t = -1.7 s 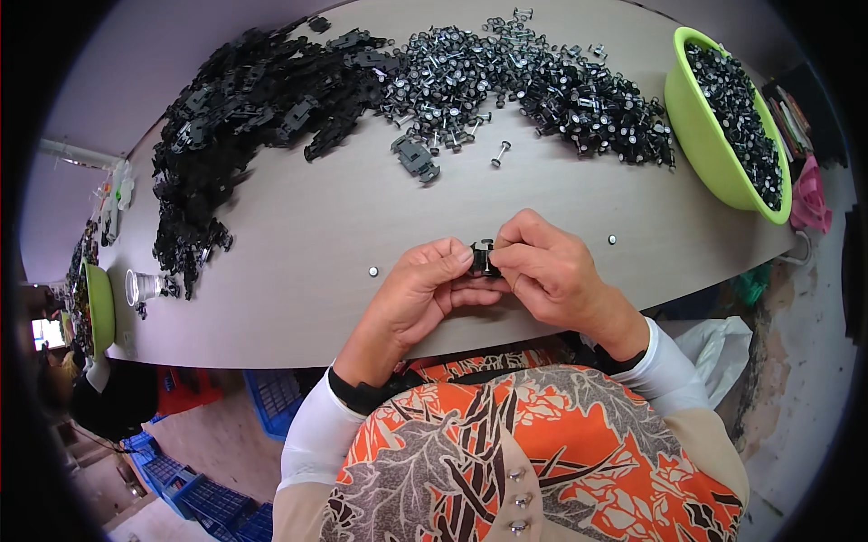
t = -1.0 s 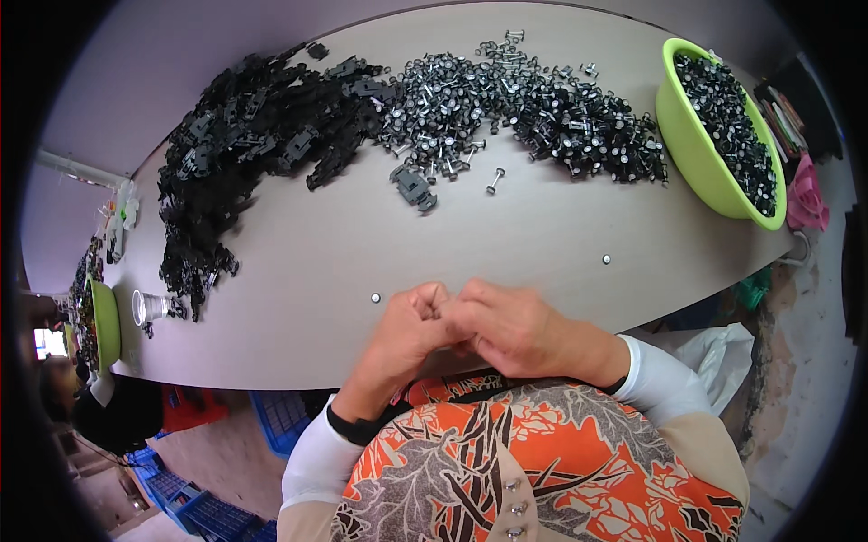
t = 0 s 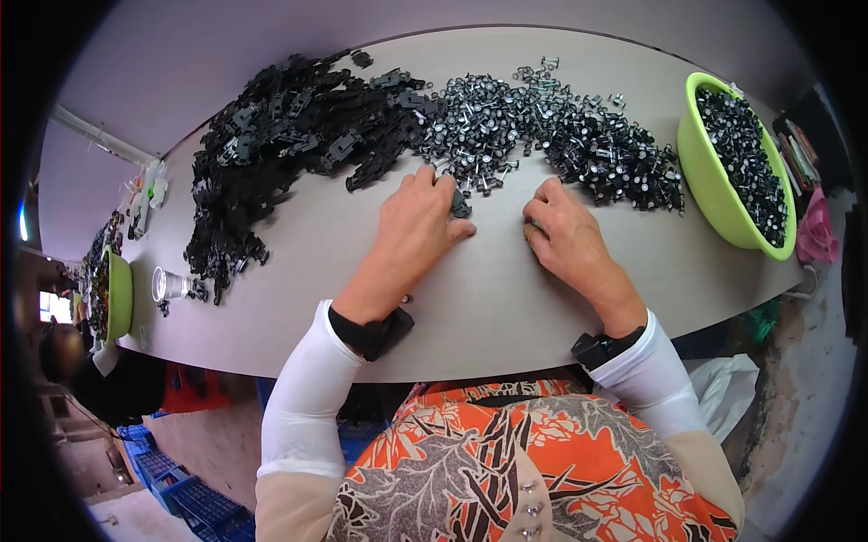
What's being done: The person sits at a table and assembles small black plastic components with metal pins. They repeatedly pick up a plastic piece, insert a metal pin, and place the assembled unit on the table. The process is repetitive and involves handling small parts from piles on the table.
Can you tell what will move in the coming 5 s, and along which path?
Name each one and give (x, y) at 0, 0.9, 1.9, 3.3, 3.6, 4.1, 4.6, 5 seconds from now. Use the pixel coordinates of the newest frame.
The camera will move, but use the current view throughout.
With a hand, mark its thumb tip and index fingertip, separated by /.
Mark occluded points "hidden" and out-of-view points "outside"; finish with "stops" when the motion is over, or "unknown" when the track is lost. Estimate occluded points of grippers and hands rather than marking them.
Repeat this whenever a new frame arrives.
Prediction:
black plastic chassis: (458, 205) (500, 273) (514, 302) (498, 313) (508, 305) (507, 315) (442, 357) hidden
wheeled axle with black gearbox: hidden hidden hidden (509, 294) (521, 303) (510, 313) (459, 361) hidden
left hand: (462, 212)/(444, 198) (498, 268)/(499, 264) (504, 290)/(511, 291) (490, 301)/(503, 301) (492, 289)/(514, 297) (500, 300)/(503, 321) (444, 363)/(414, 359) (337, 417)/(323, 409)
right hand: (534, 225)/(531, 218) (536, 317)/(533, 291) (618, 212)/(615, 174) (529, 304)/(522, 298) (536, 309)/(530, 304) (524, 329)/(524, 325) (520, 314)/(502, 303) (518, 271)/(511, 258)

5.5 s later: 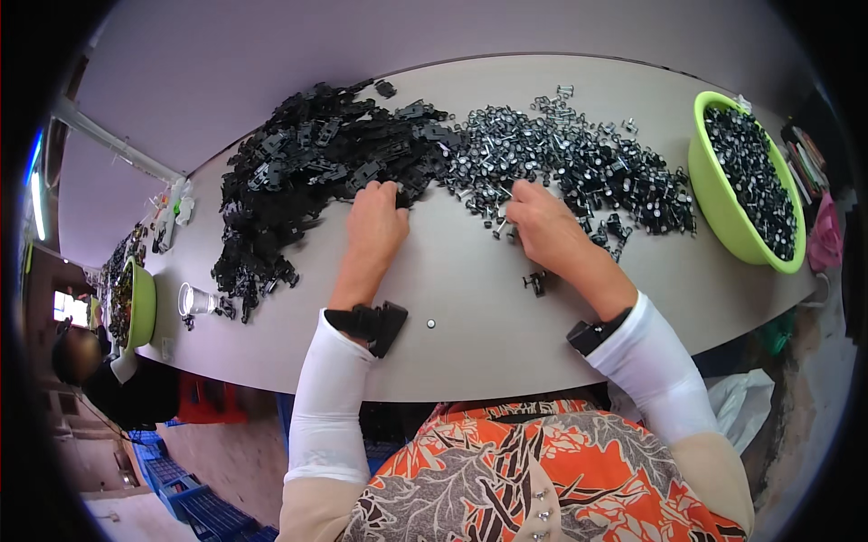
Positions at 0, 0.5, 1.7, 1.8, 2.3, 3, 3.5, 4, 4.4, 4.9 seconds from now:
black plastic chassis: hidden (442, 277) (508, 339) (505, 331) (524, 335) (530, 334) (528, 328) (532, 332) (536, 338) (534, 326)
metal axle pin with wheels: hidden (551, 256) (572, 315) (570, 314) (539, 337) (545, 338) (538, 330) (542, 335) (546, 339) hidden
wheeled axle with black gearbox: (612, 275) (612, 275) (612, 275) (612, 275) (612, 275) (612, 275) (612, 275) (594, 302) (601, 296) (601, 296)
wheeled axle with black gearbox: hidden hidden hidden hidden hidden hidden hidden hidden (614, 270) (553, 317)
left hand: (399, 207)/(395, 187) (459, 288)/(457, 243) (509, 337)/(503, 323) (504, 329)/(498, 309) (521, 317)/(523, 320) (527, 313)/(531, 327) (521, 311)/(525, 308) (526, 323)/(530, 320) (525, 321)/(533, 320) (511, 300)/(537, 313)
right hand: (519, 217)/(516, 219) (567, 256)/(555, 247) (573, 323)/(569, 307) (572, 323)/(569, 308) (547, 345)/(538, 324) (537, 354)/(548, 335) (616, 287)/(618, 276) (599, 303)/(601, 304) (634, 261)/(634, 258) (572, 324)/(568, 319)

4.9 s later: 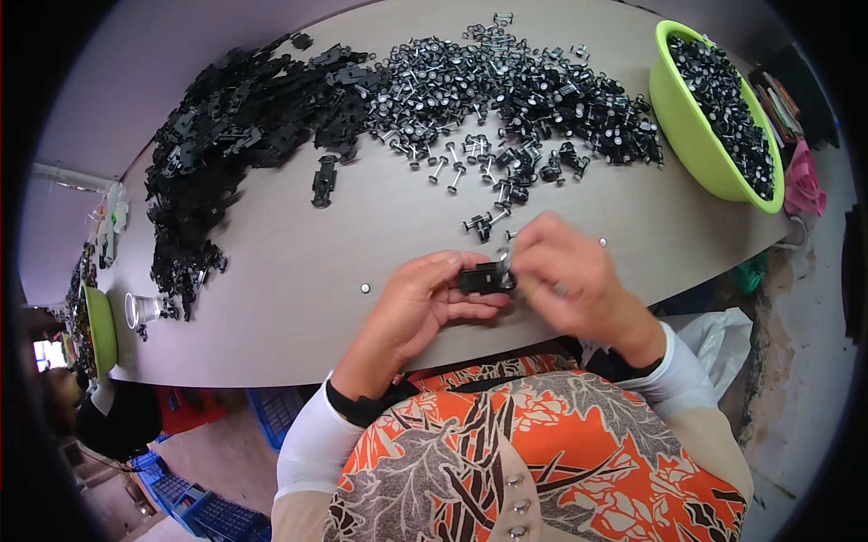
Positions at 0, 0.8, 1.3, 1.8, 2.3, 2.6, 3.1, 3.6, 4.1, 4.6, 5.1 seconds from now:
black plastic chassis: (484, 278) (472, 307) (353, 400) hidden hidden hidden hidden hidden hidden hidden hidden
black plastic chassis: (324, 180) (324, 180) (324, 180) (324, 180) (401, 234) (466, 269) (483, 288) (484, 288) (482, 281) (473, 288) (470, 288)
wheeled axle with black gearbox: (559, 237) (559, 237) (559, 237) (559, 237) (559, 237) (559, 237) (559, 237) (554, 238) (538, 251) (484, 281) (476, 288)
wheeled axle with black gearbox: (505, 267) (417, 359) (376, 400) hidden hidden hidden hidden hidden hidden hidden hidden
metal axle pin with wheels: (519, 232) (519, 232) hidden hidden hidden (489, 270) (497, 287) (497, 287) hidden hidden hidden
left hand: (454, 250)/(486, 262) (468, 290)/(456, 301) (357, 408)/(332, 401) (300, 193)/(288, 183) (394, 228)/(390, 228) (465, 257)/(464, 258) (479, 273)/(480, 280) (476, 271)/(481, 271) (459, 255)/(482, 267) (448, 269)/(479, 282) (455, 275)/(457, 289)
right hand: (527, 273)/(521, 268) (485, 309)/(470, 298) (510, 237)/(523, 232) (511, 249)/(517, 240) (502, 278)/(501, 251) (493, 286)/(484, 253) (498, 304)/(491, 274) (576, 247)/(561, 237) (555, 256)/(546, 249) (503, 285)/(497, 282) (495, 298)/(488, 290)

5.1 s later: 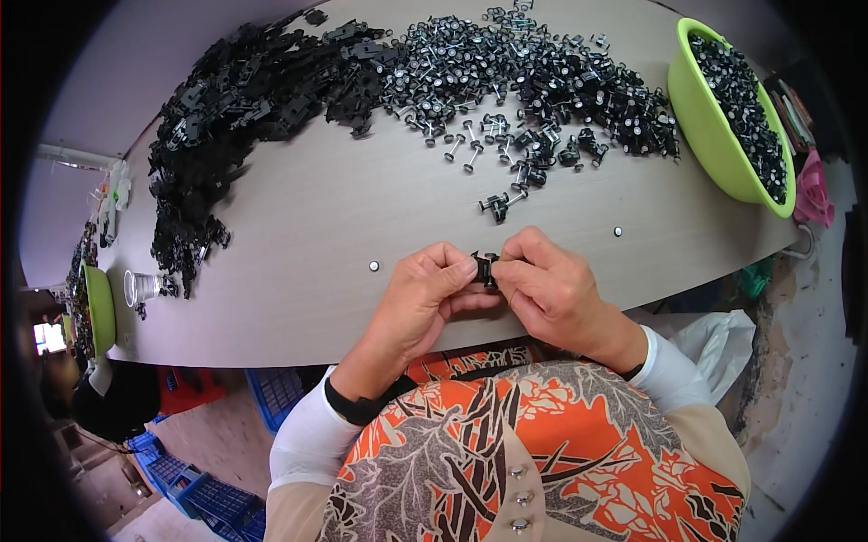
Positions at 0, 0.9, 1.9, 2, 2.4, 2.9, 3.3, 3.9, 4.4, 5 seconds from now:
black plastic chassis: (484, 270) (431, 303) hidden hidden hidden hidden hidden hidden hidden hidden
black plastic chassis: hidden hidden hidden hidden (342, 149) (443, 243) (449, 261) (478, 267) (484, 270) (489, 260)
wheeled axle with black gearbox: (490, 270) (453, 303) hidden hidden hidden hidden hidden hidden hidden hidden
metal axle pin with wheels: hidden hidden hidden hidden hidden hidden (546, 227) (554, 203) (552, 233) (505, 262)
left hand: (468, 256)/(469, 270) (431, 300)/(402, 294) (354, 123)/(343, 112) (359, 120)/(348, 106) (345, 157)/(341, 144) (456, 258)/(449, 220) (446, 248)/(453, 247) (477, 269)/(477, 261) (484, 268)/(481, 264) (485, 233)/(486, 251)
right hand: (508, 281)/(501, 272) (524, 225)/(514, 198) (534, 229)/(517, 216) (536, 231)/(520, 217) (555, 228)/(548, 205) (557, 241)/(550, 223) (553, 264)/(553, 227) (558, 218)/(556, 197) (554, 252)/(548, 222) (504, 282)/(501, 254)

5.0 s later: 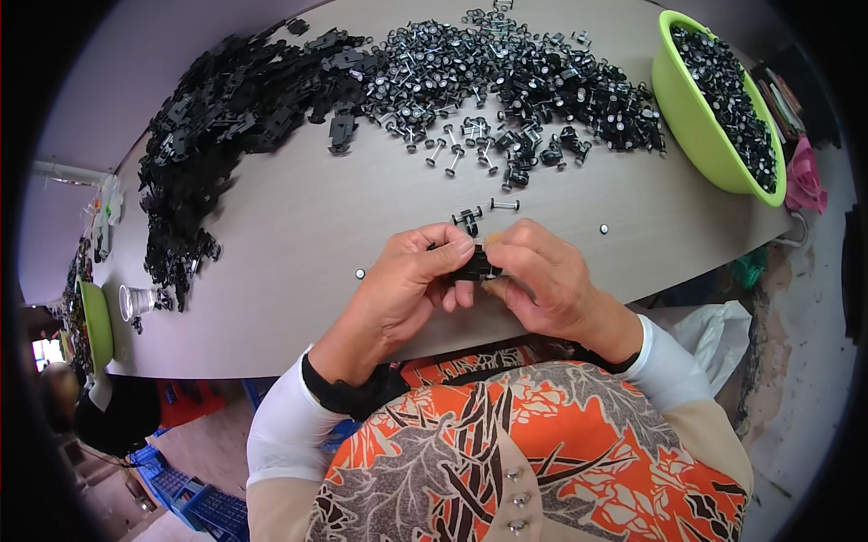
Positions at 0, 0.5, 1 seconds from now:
black plastic chassis: (473, 264) (442, 173) (442, 188)
metal axle pin with wheels: (490, 266) (461, 170) (458, 187)
left hand: (468, 237)/(470, 254) (432, 153)/(441, 161) (429, 161)/(444, 170)
right hand: (490, 285)/(484, 258) (530, 188)/(522, 177) (530, 171)/(521, 164)

